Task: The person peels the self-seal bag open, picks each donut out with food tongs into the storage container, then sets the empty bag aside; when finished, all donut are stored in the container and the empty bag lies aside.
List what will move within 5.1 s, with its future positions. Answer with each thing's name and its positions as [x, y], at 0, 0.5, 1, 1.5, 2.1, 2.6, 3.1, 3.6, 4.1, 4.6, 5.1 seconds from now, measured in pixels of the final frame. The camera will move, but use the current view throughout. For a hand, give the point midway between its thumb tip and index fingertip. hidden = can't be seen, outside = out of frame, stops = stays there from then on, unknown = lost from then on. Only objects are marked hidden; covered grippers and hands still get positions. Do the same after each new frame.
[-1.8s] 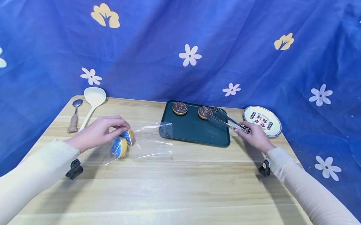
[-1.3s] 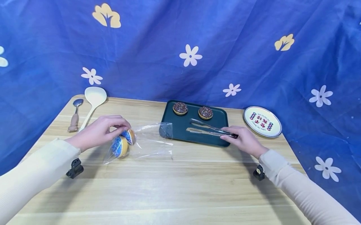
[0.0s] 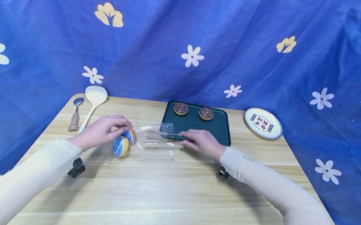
metal food tongs: [168, 139] [158, 138] [157, 139] [157, 139] [161, 142] [161, 140] [161, 140] [166, 140] [165, 140] stops
right hand: [170, 140] [159, 141] [159, 142] [159, 142] [163, 145] [162, 144] [163, 144] [167, 145] [167, 144] stops

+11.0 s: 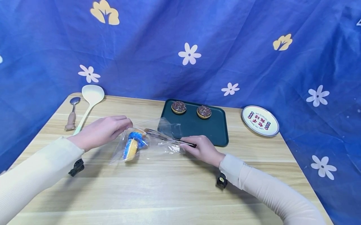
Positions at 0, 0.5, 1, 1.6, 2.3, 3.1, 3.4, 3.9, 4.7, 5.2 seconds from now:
metal food tongs: [170, 139] [171, 139] [175, 139] [173, 140] [174, 137] [176, 139] [183, 140] [204, 139] [203, 131] [200, 133]
dark blue frosted donut: [138, 139] [139, 139] [141, 139] [141, 138] [143, 139] [144, 138] [151, 138] [174, 133] [178, 121] [175, 123]
left hand: [119, 130] [118, 129] [118, 129] [123, 130] [124, 136] [122, 137] [119, 136] [115, 135] stops
right hand: [171, 144] [172, 144] [175, 144] [174, 144] [174, 142] [176, 144] [183, 146] [205, 146] [202, 140] [198, 141]

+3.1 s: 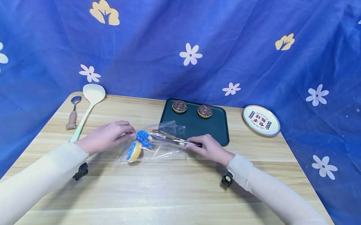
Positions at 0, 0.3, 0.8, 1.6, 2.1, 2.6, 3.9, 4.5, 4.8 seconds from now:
metal food tongs: [177, 139] [184, 140] [205, 139] [204, 131] [201, 133] [204, 131] [195, 142] [176, 148] [169, 150]
clear plastic self-seal bag: [152, 142] [150, 142] [147, 142] [144, 143] [144, 144] stops
dark blue frosted donut: [146, 139] [152, 138] [175, 133] [179, 122] stops
left hand: [123, 137] [120, 136] [116, 135] stops
right hand: [177, 144] [184, 146] [206, 146] [203, 140] [199, 141] [203, 139] [196, 143] [177, 147] [170, 150]

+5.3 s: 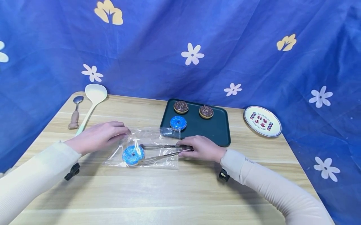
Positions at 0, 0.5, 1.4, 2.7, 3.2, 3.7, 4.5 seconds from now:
metal food tongs: [166, 151] [167, 152] [200, 143] [230, 138] [237, 137] [249, 141] [252, 145]
clear plastic self-seal bag: [146, 148] [146, 148] [141, 145] [121, 138] stops
light blue frosted donut: [134, 156] [135, 155] [169, 140] [204, 127] stops
left hand: [117, 137] [117, 137] [111, 136] [93, 137] [125, 133] [130, 139] unknown
right hand: [168, 152] [168, 151] [201, 145] [230, 143] [235, 143] [249, 152] [251, 155]

